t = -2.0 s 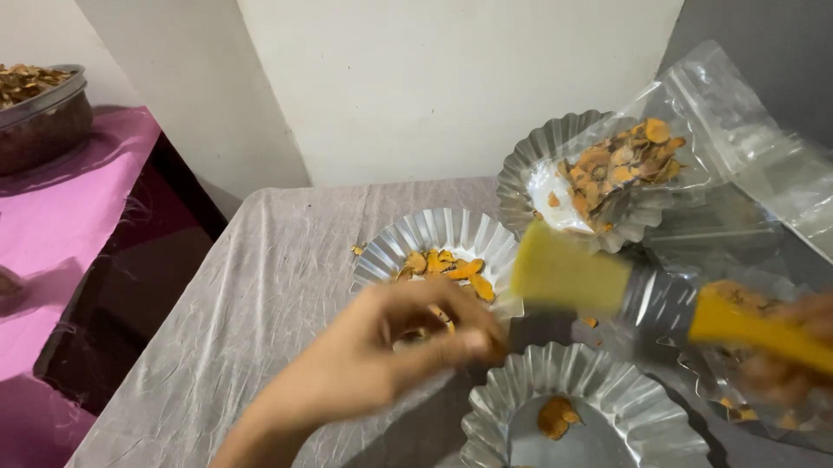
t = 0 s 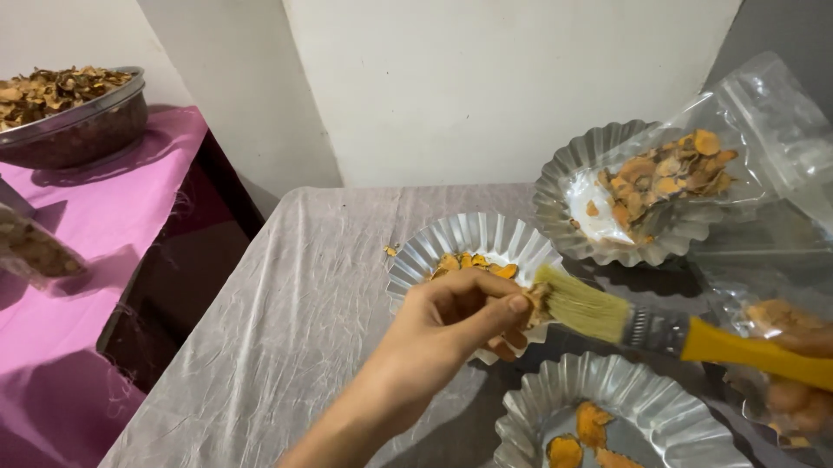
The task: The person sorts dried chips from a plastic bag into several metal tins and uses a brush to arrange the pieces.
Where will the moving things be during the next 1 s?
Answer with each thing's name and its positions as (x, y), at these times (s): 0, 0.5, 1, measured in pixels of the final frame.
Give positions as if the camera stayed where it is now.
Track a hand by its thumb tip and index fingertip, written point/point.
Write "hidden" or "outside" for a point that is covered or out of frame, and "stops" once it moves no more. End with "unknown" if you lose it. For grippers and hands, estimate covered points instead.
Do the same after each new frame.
yellow-handled paintbrush: (677, 335) (688, 321) (701, 304)
dried orange-brown chip: (536, 303) (525, 306) (580, 440)
left hand: (520, 303)/(525, 311) (514, 303)/(523, 303) (467, 285)/(450, 327)

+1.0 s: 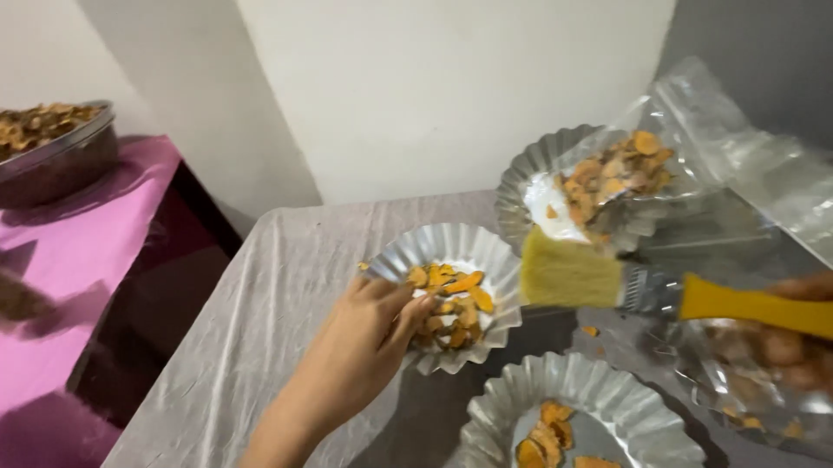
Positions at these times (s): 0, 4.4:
yellow-handled paintbrush: (670, 294) (602, 369)
left hand: (429, 295)/(419, 337) (470, 337)/(472, 304)
right hand: (777, 288)/(780, 352) (789, 377)/(718, 350)

